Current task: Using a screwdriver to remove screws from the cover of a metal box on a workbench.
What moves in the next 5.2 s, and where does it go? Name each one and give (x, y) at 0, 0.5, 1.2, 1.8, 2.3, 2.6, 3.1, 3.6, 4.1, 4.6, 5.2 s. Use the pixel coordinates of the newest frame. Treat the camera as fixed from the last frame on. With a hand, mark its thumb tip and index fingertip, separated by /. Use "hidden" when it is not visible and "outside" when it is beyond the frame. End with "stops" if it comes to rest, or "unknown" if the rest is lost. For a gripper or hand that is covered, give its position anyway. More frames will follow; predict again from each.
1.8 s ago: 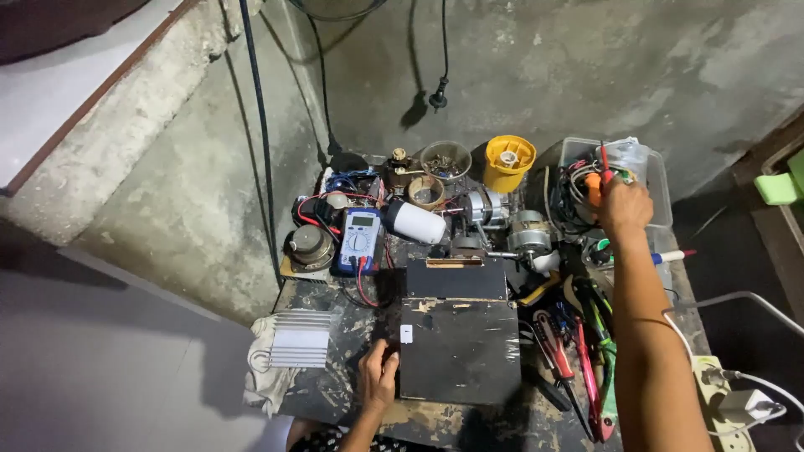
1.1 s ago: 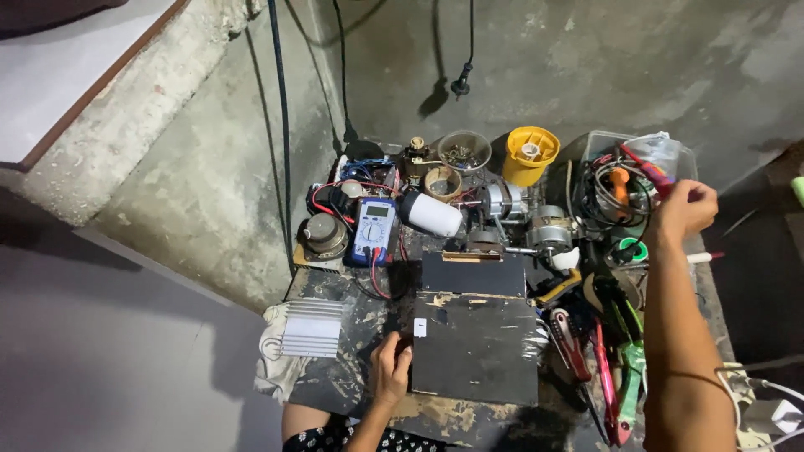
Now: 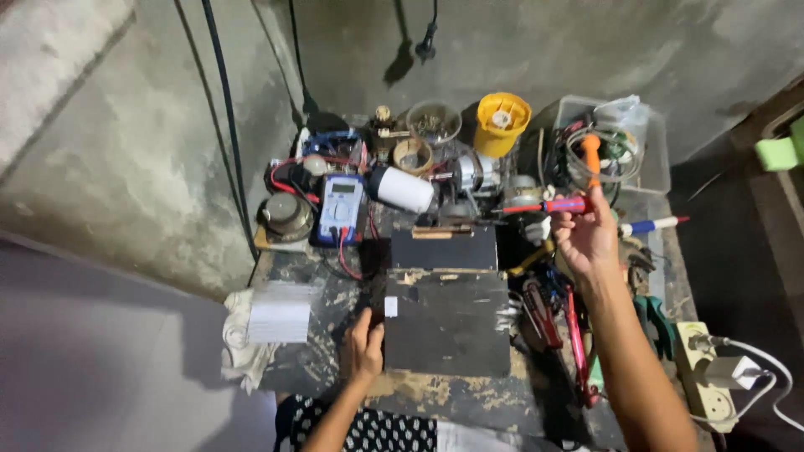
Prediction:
red screwdriver with blue cap: (554, 206) (559, 254) (552, 250) (549, 241) (544, 222) (536, 232) (551, 229) (549, 238) (548, 239) (527, 231) (534, 226)
left hand: (379, 325)/(369, 305) (501, 337)/(494, 282) (513, 331)/(501, 281) (515, 332)/(498, 289) (516, 331)/(501, 282) (509, 328)/(501, 281) (511, 324)/(490, 267) stops
right hand: (595, 188)/(578, 200) (578, 252)/(582, 245) (561, 252)/(574, 245) (557, 237)/(567, 233) (545, 218)/(568, 199) (533, 236)/(539, 213) (579, 228)/(587, 203) (577, 235)/(586, 213) (574, 234)/(582, 211) (528, 238)/(543, 221) (537, 215)/(568, 208)

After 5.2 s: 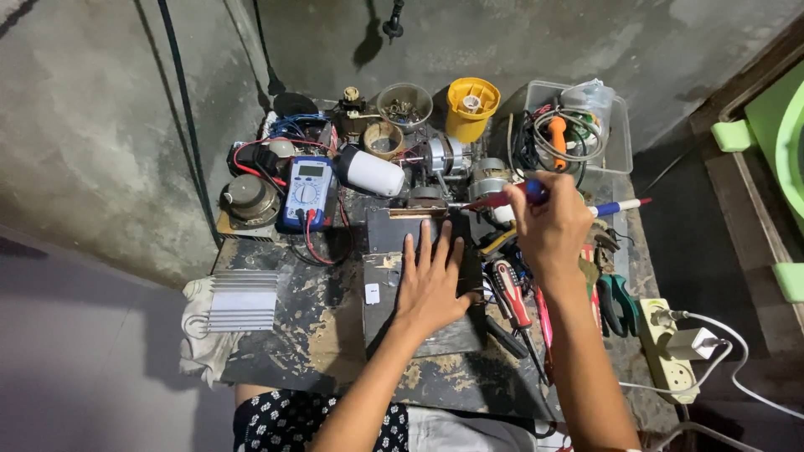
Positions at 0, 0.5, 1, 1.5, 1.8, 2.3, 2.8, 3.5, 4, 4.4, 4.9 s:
red screwdriver with blue cap: (502, 197) (493, 192) (495, 189) (499, 191) (500, 189) (494, 182) (493, 187) (499, 189) (503, 194) stops
right hand: (505, 186)/(536, 179) (494, 186)/(510, 161) (507, 188)/(520, 162) (506, 186)/(524, 166) (515, 185)/(516, 164) (517, 182)/(513, 157) (505, 180)/(510, 166) (503, 185)/(523, 161) (506, 183)/(522, 164) (508, 190)/(535, 160) (517, 183)/(525, 163)

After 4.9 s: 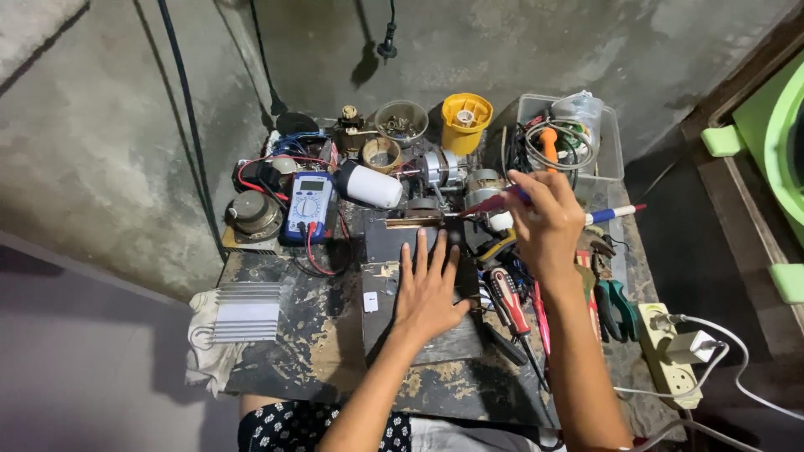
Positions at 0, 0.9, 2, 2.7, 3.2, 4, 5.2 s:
red screwdriver with blue cap: (495, 201) (490, 193) (494, 189) (488, 195) (496, 195) (495, 199) (521, 220)
right hand: (506, 191)/(513, 173) (499, 183)/(513, 163) (514, 182)/(514, 159) (503, 188)/(507, 170) (511, 190)/(518, 166) (507, 192)/(515, 177) (533, 221)/(569, 198)

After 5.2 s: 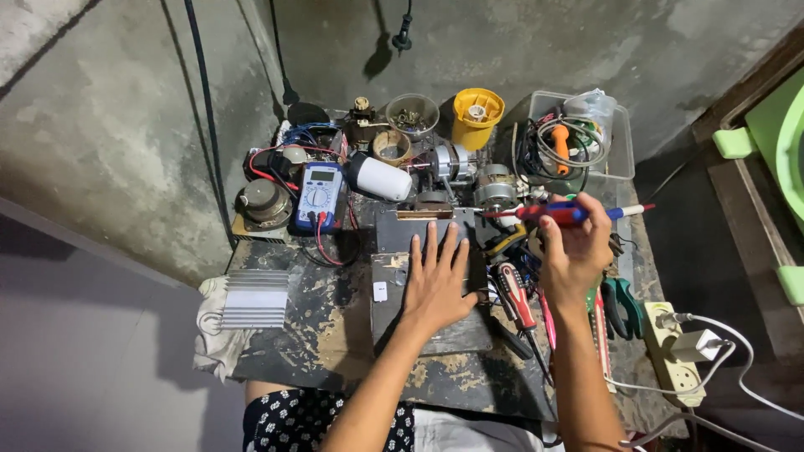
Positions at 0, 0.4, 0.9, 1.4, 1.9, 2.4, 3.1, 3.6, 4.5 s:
red screwdriver with blue cap: (534, 213) (524, 246) (527, 225) (519, 218) (518, 214) (515, 214) (514, 214) (515, 214) (528, 206)
right hand: (546, 215)/(583, 193) (536, 252)/(566, 229) (534, 232)/(567, 215) (529, 225)/(563, 208) (526, 221)/(561, 205) (523, 219)/(553, 201) (523, 219)/(554, 200) (523, 218)/(554, 199) (544, 202)/(579, 188)

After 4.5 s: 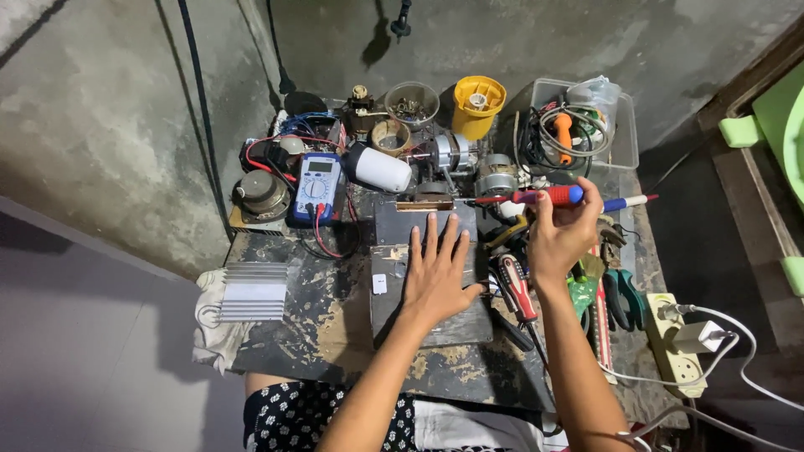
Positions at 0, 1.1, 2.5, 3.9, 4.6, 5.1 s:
red screwdriver with blue cap: (530, 197) (498, 182) (505, 171) (498, 178) (492, 175) (492, 177)
right hand: (546, 193)/(583, 178) (503, 174)/(517, 154) (531, 159)/(524, 139) (515, 155)/(522, 153) (507, 156)/(512, 147) (506, 161)/(514, 149)

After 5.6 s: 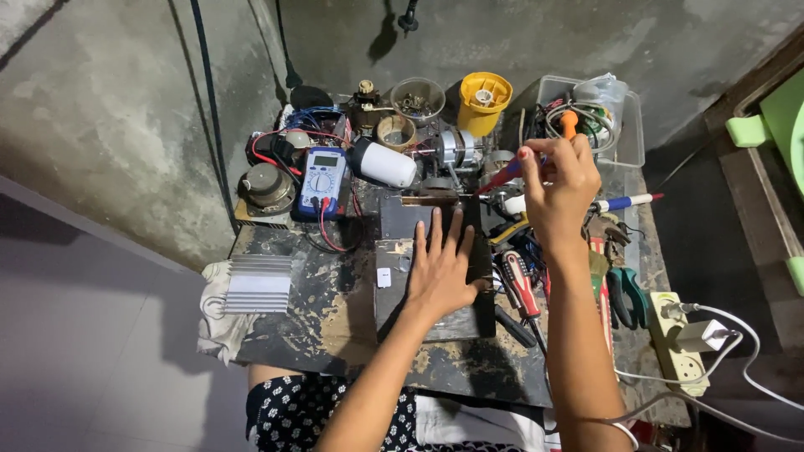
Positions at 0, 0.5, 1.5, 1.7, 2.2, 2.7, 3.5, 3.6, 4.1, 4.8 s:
right hand: (526, 146)/(529, 141) (520, 149)/(538, 146) (508, 156)/(523, 141) (527, 163)/(525, 138) (521, 160)/(520, 145) (506, 156)/(508, 138) (537, 152)/(545, 140) (534, 156)/(546, 144) (500, 162)/(510, 147) (505, 152)/(518, 146)

